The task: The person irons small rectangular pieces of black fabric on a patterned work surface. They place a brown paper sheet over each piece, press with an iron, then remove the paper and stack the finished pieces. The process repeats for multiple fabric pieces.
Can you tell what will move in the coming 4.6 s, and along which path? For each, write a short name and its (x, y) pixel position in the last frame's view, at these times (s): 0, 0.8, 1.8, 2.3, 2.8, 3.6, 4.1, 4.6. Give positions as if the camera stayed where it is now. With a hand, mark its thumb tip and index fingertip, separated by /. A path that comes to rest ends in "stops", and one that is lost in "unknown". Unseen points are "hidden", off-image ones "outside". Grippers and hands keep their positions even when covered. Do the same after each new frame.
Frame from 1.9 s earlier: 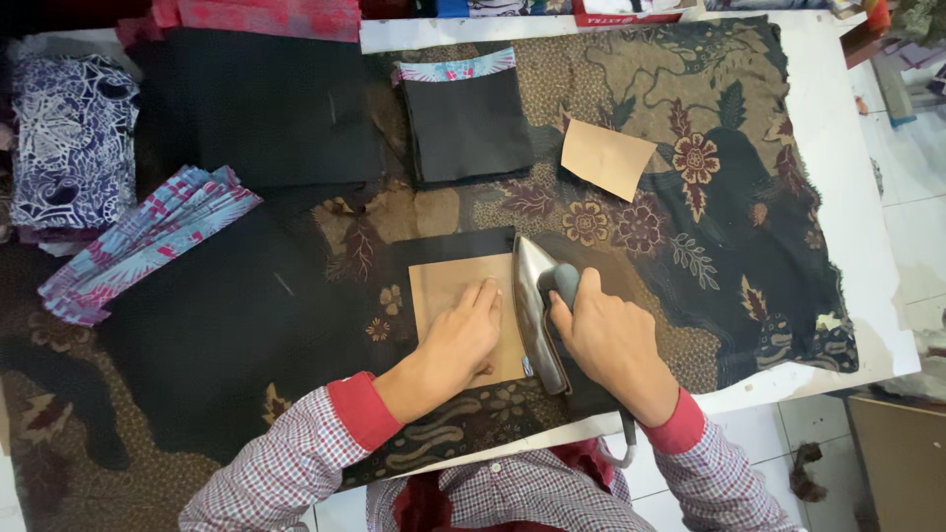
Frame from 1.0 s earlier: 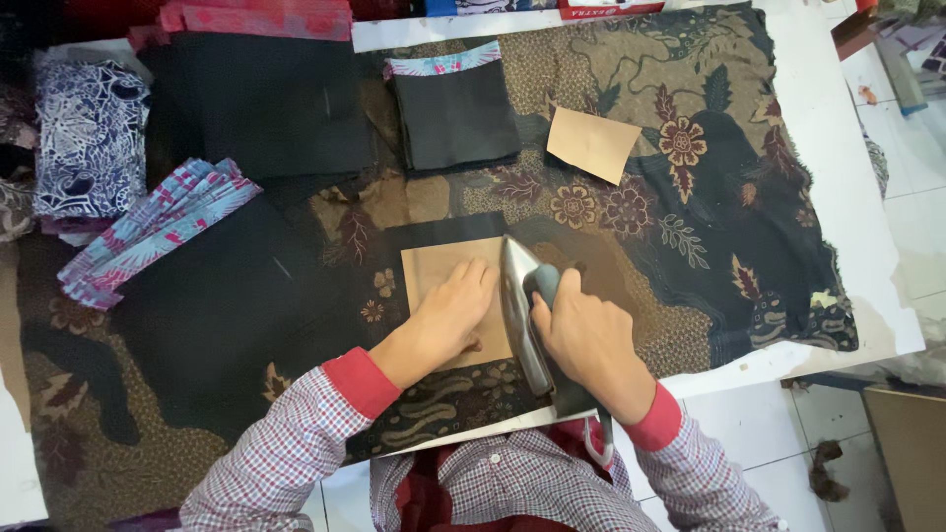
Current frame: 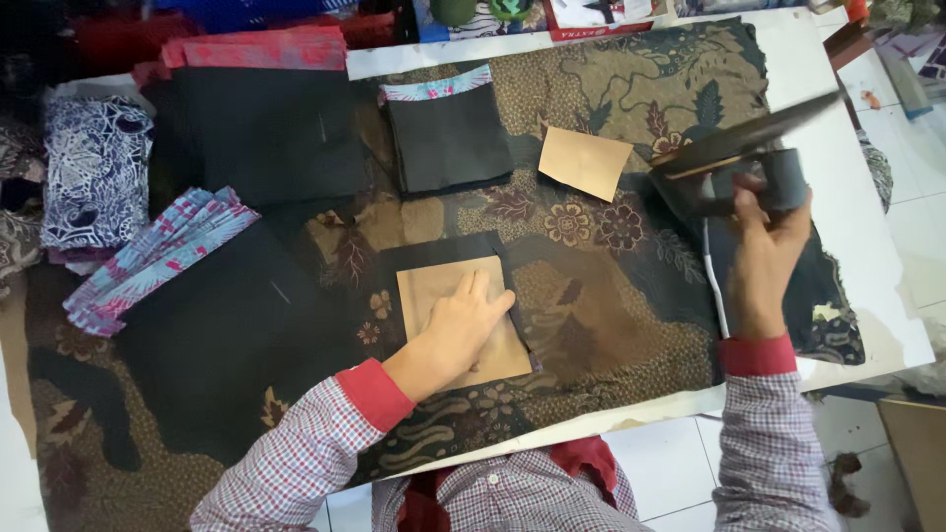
grey electric iron: (739, 166) (729, 166) (729, 166) (729, 166) (729, 166) (738, 162) (651, 292) (570, 362)
small folded brown paper: (584, 161) (560, 223) (496, 247) (542, 356) (528, 381) (592, 168) stops
left hand: (470, 363)/(511, 298) (474, 363)/(510, 293) (472, 363)/(483, 279) (472, 363)/(479, 304) (482, 345)/(521, 297) (476, 351)/(510, 303) stops
right hand: (739, 189)/(757, 178) (594, 243)/(563, 219) (522, 260)/(485, 237) (568, 375)/(528, 345) (550, 401)/(518, 370) (747, 208)/(788, 199) (651, 295)/(687, 285) (556, 386)/(582, 366)

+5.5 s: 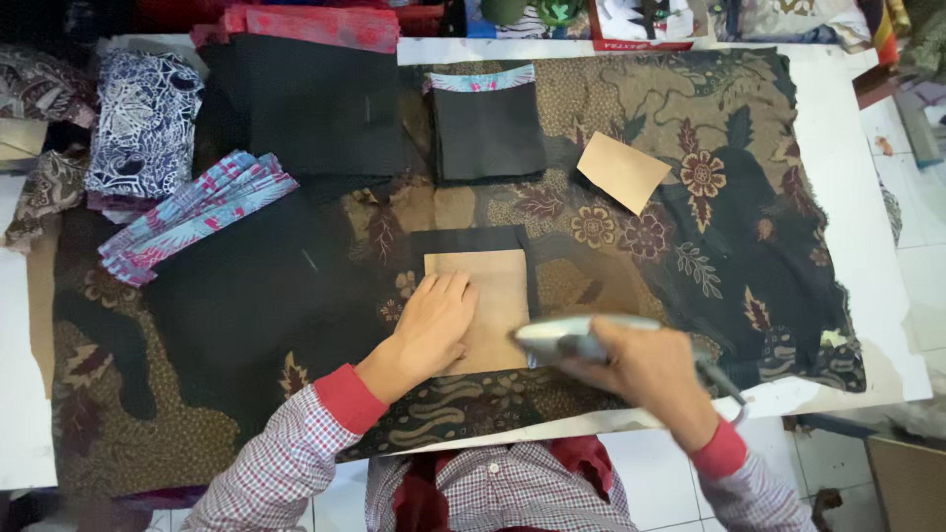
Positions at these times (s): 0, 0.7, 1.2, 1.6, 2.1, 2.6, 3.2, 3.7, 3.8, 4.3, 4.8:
grey electric iron: (599, 343) (760, 191) (760, 191) (760, 191) (760, 191) (760, 191) (760, 191) (760, 191) (755, 194) (569, 396) (484, 441)
left hand: (459, 348)/(471, 296) (458, 354)/(469, 295) (444, 348)/(443, 270) (409, 353)/(399, 331) (428, 365)/(421, 327) (442, 370)/(429, 297) (433, 361)/(446, 270) (434, 365)/(446, 278) stops
right hand: (567, 359)/(604, 348) (690, 261)/(714, 254) (471, 353)/(449, 295) (467, 355)/(450, 301) (470, 341)/(450, 290) (474, 340)/(457, 289) (475, 349)/(461, 286) (715, 231)/(790, 221) (730, 209)/(797, 194) (596, 376)/(607, 354) (474, 451)/(504, 424)

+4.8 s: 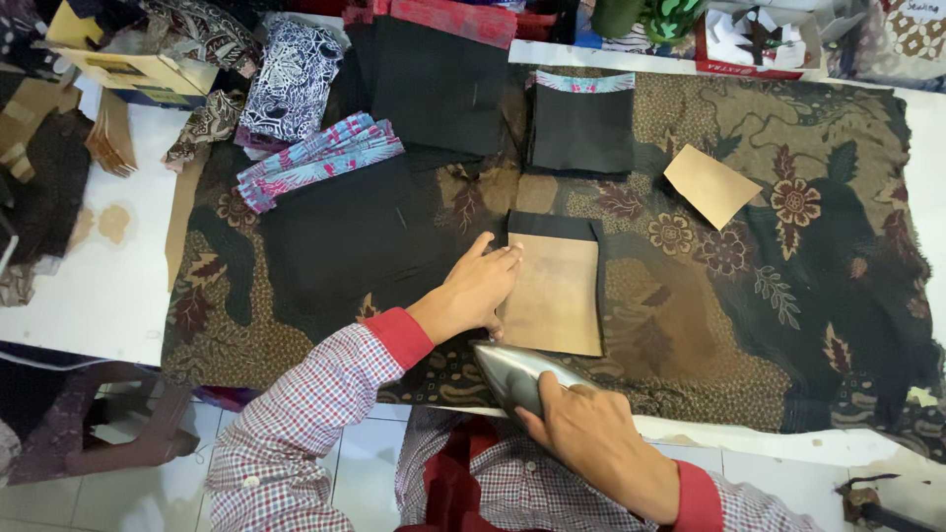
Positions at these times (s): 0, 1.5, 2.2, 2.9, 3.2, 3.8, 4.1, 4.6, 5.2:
grey electric iron: (540, 387) (535, 333) (538, 322) (534, 303) (532, 293) (526, 292) (526, 292) (525, 272) (534, 251)
black fabric pocket piece: (553, 226) (563, 207) (588, 198) (596, 181) (598, 177) (568, 168) stops
left hand: (491, 337)/(514, 260) (494, 256)/(516, 261) (516, 253)/(517, 248) (520, 231)/(511, 231) (521, 228)/(512, 227) (525, 215)/(513, 213) (525, 216)/(516, 212) (525, 203)/(526, 203) (507, 358)/(505, 338)
right hand: (521, 413)/(553, 396) (515, 338)/(549, 337) (522, 330)/(553, 334) (517, 308)/(548, 310) (516, 294)/(547, 298) (515, 290)/(545, 293) (516, 289)/(546, 294) (515, 257)/(544, 266) (526, 223)/(556, 230)

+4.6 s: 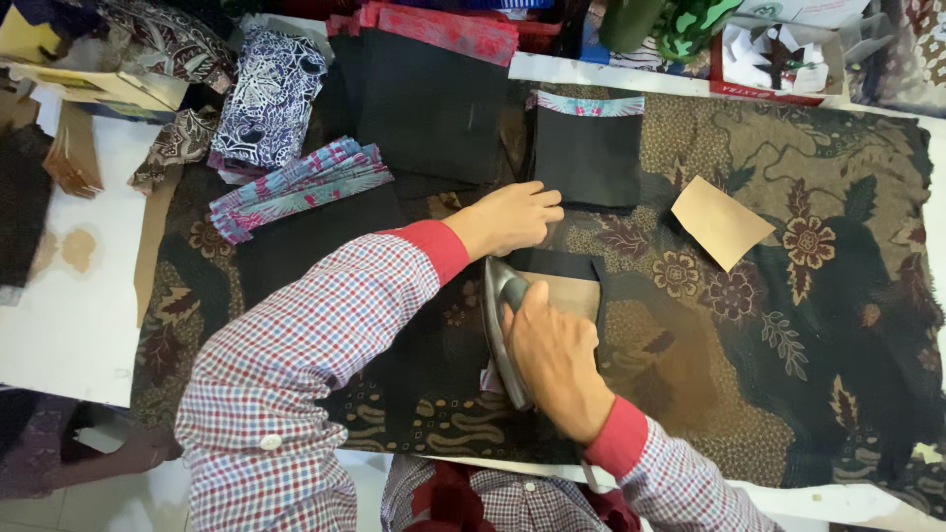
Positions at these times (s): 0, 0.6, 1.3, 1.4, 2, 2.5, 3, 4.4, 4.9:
grey electric iron: (514, 325) (525, 297) (883, 254) (913, 251) (891, 265) stops
small folded brown paper: (721, 223) (721, 223) (721, 223) (721, 223) (723, 205) (484, 301) (504, 269) (739, 232) (739, 232)
left hand: (518, 237)/(518, 237) (494, 413)/(492, 391) (538, 369)/(527, 341) (544, 368)/(531, 333) (542, 356)/(530, 325) (552, 356)/(544, 329) (550, 337)/(546, 316) (579, 320)/(593, 301) (576, 323)/(594, 300)
right hand: (505, 306)/(535, 315) (518, 268)/(549, 276) (926, 282)/(914, 277) (941, 289)/outside (693, 211)/(693, 178) (509, 320)/(474, 321) (525, 292)/(492, 278) (598, 267)/(598, 250) (607, 279)/(613, 268)

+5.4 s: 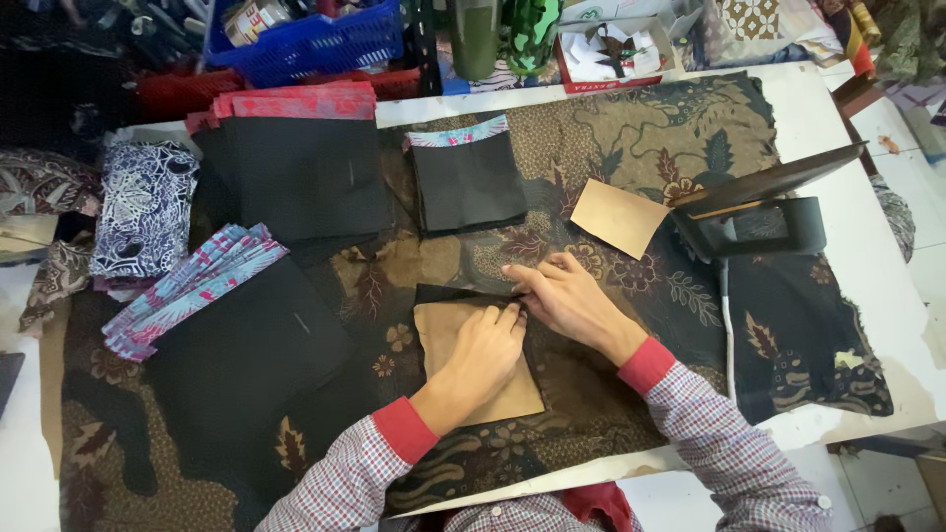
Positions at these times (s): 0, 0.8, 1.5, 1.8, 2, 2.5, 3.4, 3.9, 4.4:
grey electric iron: (758, 210) (758, 210) (730, 207) (589, 308) (579, 311) (617, 312) stops
black fabric pocket piece: (464, 296) (468, 307) (465, 314) (463, 314) (457, 315) (437, 318) (431, 314) (426, 306) (422, 311)
left hand: (508, 347)/(520, 311) (512, 355)/(519, 319) (516, 364)/(523, 331) (513, 368)/(523, 331) (512, 370)/(518, 338) (399, 333)/(390, 329) (413, 341)/(413, 323) stops
right hand: (524, 301)/(507, 269) (547, 320)/(529, 278) (725, 240)/(742, 235) (562, 313)/(604, 297) (545, 314)/(586, 300) (471, 350)/(454, 328) (443, 325)/(443, 288) (437, 298)/(440, 287) (426, 303)/(431, 299)

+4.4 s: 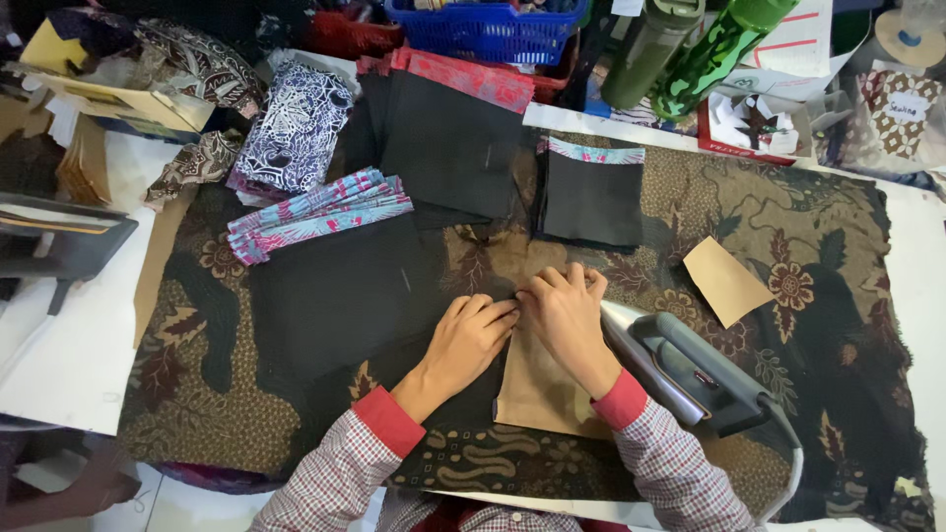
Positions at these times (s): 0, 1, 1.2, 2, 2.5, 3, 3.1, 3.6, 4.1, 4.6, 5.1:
grey electric iron: (680, 366) (680, 366) (680, 366) (662, 356) (607, 307) (572, 307) (574, 309) (585, 330) (870, 322) (894, 316) (894, 316)
small folded brown paper: (727, 279) (727, 279) (727, 279) (727, 279) (727, 279) (727, 279) (727, 279) (727, 279) (727, 279) (727, 279) (626, 301)
black fabric pocket piece: (522, 300) (510, 308) (509, 308) (551, 317) (530, 314) (509, 322) (511, 322) (540, 323) (568, 324) stops
left hand: (505, 332)/(514, 312) (507, 334)/(507, 321) (508, 334)/(508, 321) (507, 336)/(511, 314) (508, 336)/(510, 317) (506, 337)/(496, 320) (505, 334)/(498, 315) (485, 332)/(513, 313) (502, 343)/(512, 319) (512, 350)/(517, 317) (511, 360)/(514, 319)
right hand: (524, 294)/(530, 293) (521, 316)/(521, 306) (522, 317)/(517, 304) (646, 340)/(696, 313) (577, 308)/(618, 288) (546, 315)/(587, 293) (547, 320)/(585, 293) (570, 347)/(602, 318) (897, 320)/(888, 317) (736, 341)/(773, 328) (633, 335)/(605, 294)

